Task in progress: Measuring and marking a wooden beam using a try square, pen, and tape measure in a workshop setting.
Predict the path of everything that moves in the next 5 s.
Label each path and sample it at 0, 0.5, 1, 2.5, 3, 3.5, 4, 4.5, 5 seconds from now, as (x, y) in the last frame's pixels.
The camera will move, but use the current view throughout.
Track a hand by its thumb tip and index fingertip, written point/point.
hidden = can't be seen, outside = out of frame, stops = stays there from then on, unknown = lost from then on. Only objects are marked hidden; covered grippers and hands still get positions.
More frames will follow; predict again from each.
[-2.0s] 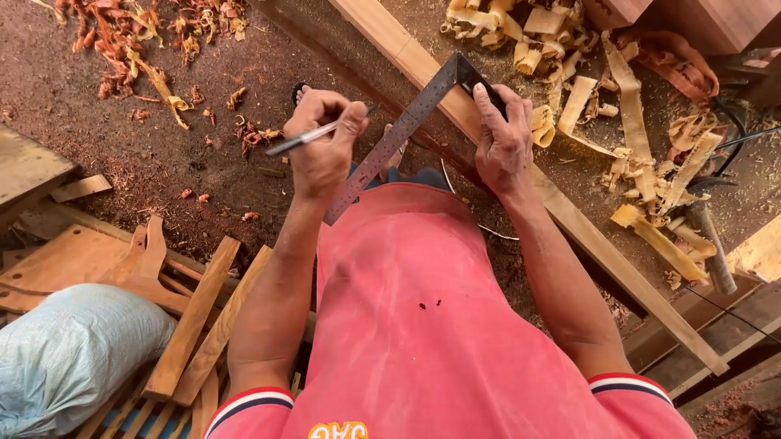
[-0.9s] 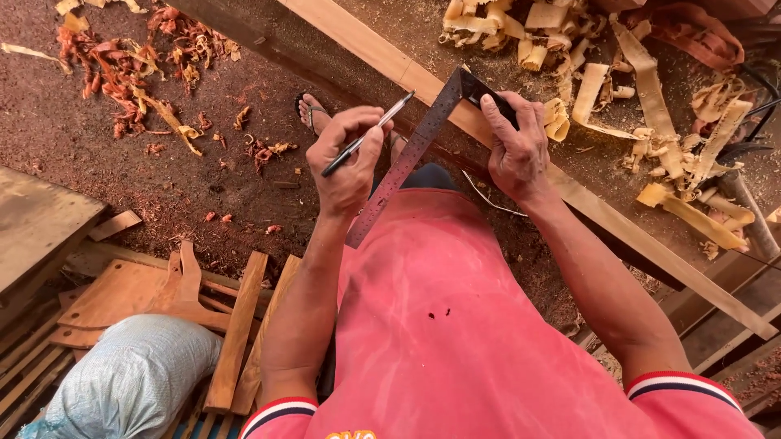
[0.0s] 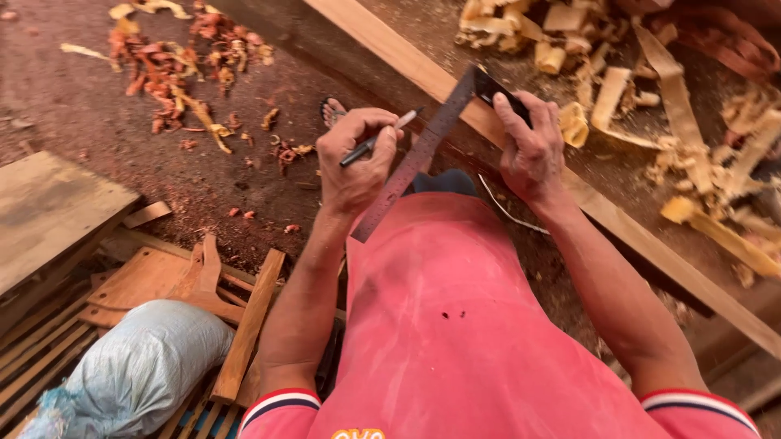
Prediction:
metal try square with black handle: (430, 138) (448, 156) (472, 168) (495, 154) (537, 182) (526, 160) (527, 158) (529, 158) (521, 158)
ballpoint pen with black cap: (379, 137) (378, 177) (395, 180) (421, 187) (438, 99) (426, 46) (428, 43) (430, 44) (505, 29)
left hand: (389, 128)/(393, 127) (388, 165)/(392, 163) (402, 169)/(405, 169) (476, 207)/(455, 169) (458, 132)/(461, 133) (438, 111)/(460, 90) (445, 113)/(455, 94) (446, 114)/(456, 95) outside/(542, 19)
right hand: (511, 120)/(497, 96) (531, 134)/(518, 113) (551, 149)/(540, 130) (567, 152)/(577, 117) (570, 211)/(573, 216) (563, 195)/(556, 209) stops

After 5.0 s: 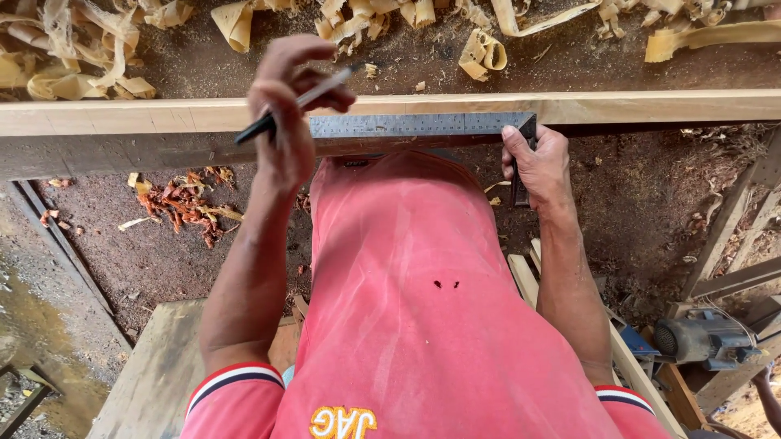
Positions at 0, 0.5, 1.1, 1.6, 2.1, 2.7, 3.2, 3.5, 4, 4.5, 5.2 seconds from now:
metal try square with black handle: (447, 124) (452, 124) (454, 124) (454, 125) (452, 125) (458, 125) (461, 123) (459, 123) (481, 151) (501, 135) (489, 168)
ballpoint pen with black cap: (299, 102) (387, 98) (405, 94) (410, 99) (396, 83) (463, 87) (465, 90) (460, 89) (434, 195) (478, 178) (410, 275)
left hand: (268, 92)/(335, 54) (430, 79)/(429, 78) (429, 77)/(423, 102) (426, 79)/(420, 104) (438, 61)/(434, 84) (490, 74)/(480, 100) (488, 79)/(479, 100) (491, 72)/(481, 98) (428, 200)/(433, 187) (480, 180)/(488, 177) (416, 273)/(432, 260)
right hand: (502, 128)/(509, 144) (503, 128)/(511, 142) (504, 127)/(510, 142) (504, 127)/(510, 144) (504, 127)/(508, 142) (507, 125)/(510, 145) (507, 123)/(509, 147) (506, 123)/(509, 146) (514, 139)/(521, 139) (547, 91)/(537, 72) (534, 112)/(519, 106)

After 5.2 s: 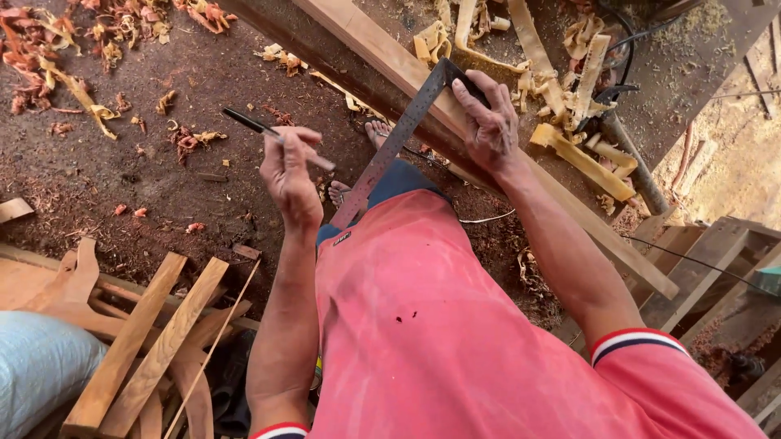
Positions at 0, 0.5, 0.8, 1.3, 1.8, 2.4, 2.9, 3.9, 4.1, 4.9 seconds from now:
metal try square with black handle: (404, 128) (411, 120) (418, 107) (376, 89) (372, 80) (382, 62) (389, 60) (404, 99) (447, 119) (472, 147)
ballpoint pen with black cap: (279, 139) (392, 87) (402, 99) (325, 88) (328, 67) (360, 40) (359, 35) (221, 209) (245, 203) (344, 85)
left hand: (288, 138)/(311, 143) (403, 77)/(410, 70) (412, 87)/(419, 92) (334, 76)/(346, 74) (336, 51)/(346, 48) (368, 24)/(378, 28) (377, 24)/(382, 25) (237, 195)/(240, 183) (274, 191)/(269, 177) (380, 88)/(370, 77)
right hand: (462, 100)/(456, 78) (466, 102)/(458, 79) (463, 102)/(456, 80) (434, 72)/(419, 48) (435, 69)/(414, 43) (427, 71)/(413, 41) (408, 91)/(418, 45) (469, 89)/(467, 61) (507, 139)/(509, 141) (505, 192)/(510, 191)

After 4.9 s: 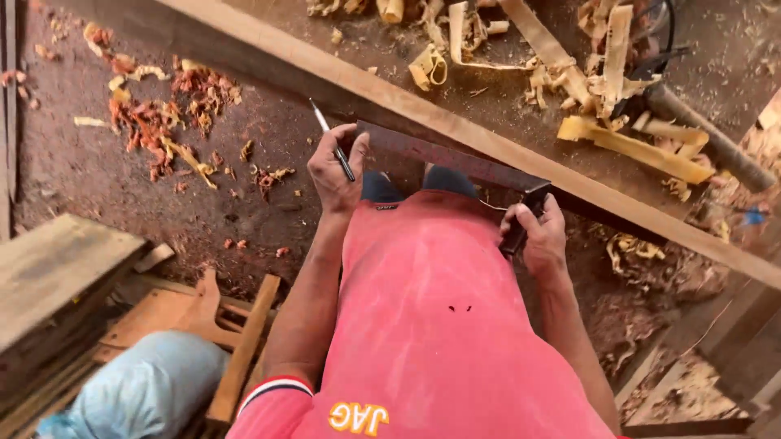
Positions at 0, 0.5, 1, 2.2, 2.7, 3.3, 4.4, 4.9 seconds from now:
metal try square with black handle: (473, 165) (476, 150) (477, 148) (478, 150) (480, 152) stops
ballpoint pen with black cap: (332, 140) (346, 103) (351, 99) (321, 76) (406, 54) (427, 91) (464, 106) (472, 118)
left hand: (364, 135)/(354, 128) (382, 115)/(370, 101) (388, 114)/(375, 98) (324, 81)/(334, 46) (435, 78)/(439, 78) (445, 112)/(445, 113) (484, 129)/(487, 127) (493, 133)/(492, 135)
right hand: (515, 205)/(522, 203) (523, 175)/(518, 187) stops

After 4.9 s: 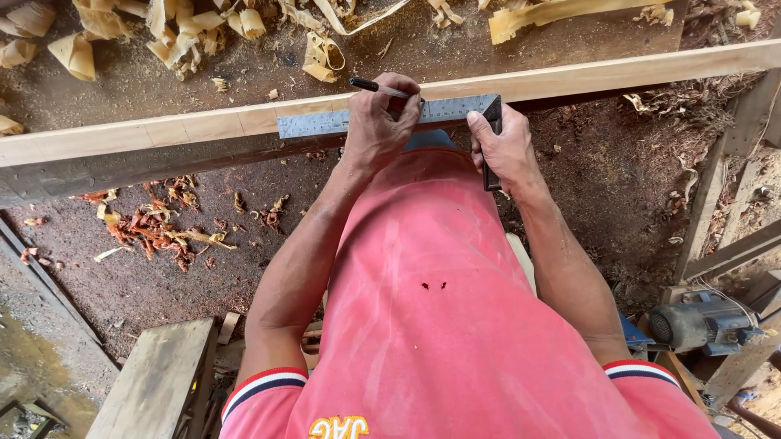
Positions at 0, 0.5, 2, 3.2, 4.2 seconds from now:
metal try square with black handle: (423, 112) (419, 120) (435, 147) (439, 136) (383, 151)
ballpoint pen with black cap: (387, 90) (324, 98) (381, 235) (413, 152) (346, 225)
left hand: (416, 94)/(416, 95) (362, 114)/(376, 110) (394, 228)/(412, 205) (424, 134)/(422, 126) (349, 210)/(352, 203)
right hand: (469, 111)/(476, 122) (471, 116)/(473, 135) (483, 83)/(459, 79) (486, 81)/(464, 74) (429, 90)/(403, 86)

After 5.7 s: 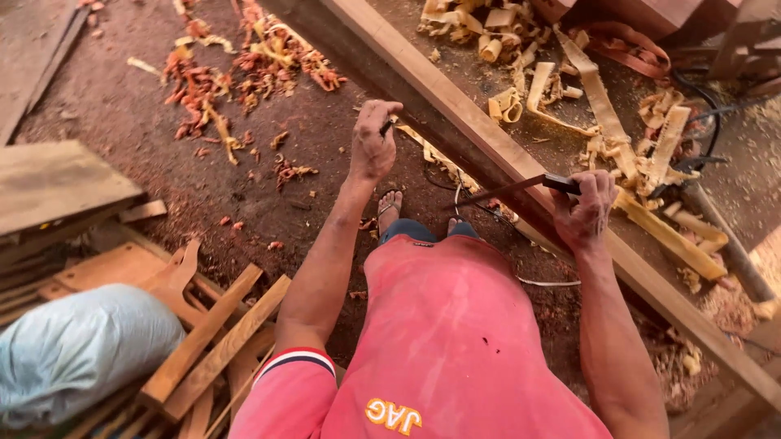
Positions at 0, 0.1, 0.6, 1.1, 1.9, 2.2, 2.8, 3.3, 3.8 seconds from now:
metal try square with black handle: (512, 187) (507, 188) (505, 249) (489, 275) (598, 253) (599, 237) stops
ballpoint pen with black cap: (383, 124) (391, 124) (404, 136) (440, 173) (496, 185) (505, 170) stops
left hand: (389, 117)/(401, 107) (385, 121)/(408, 114) (393, 127)/(403, 141) (438, 155)/(447, 172) (515, 204)/(526, 173) (520, 180)/(520, 155) (528, 177)/(526, 158) stops
right hand: (548, 187)/(569, 181) (549, 190)/(570, 194) (504, 278)/(519, 291) (497, 313)/(505, 318) (636, 311)/(632, 305) (636, 286)/(632, 284) (635, 271)/(623, 278) stops

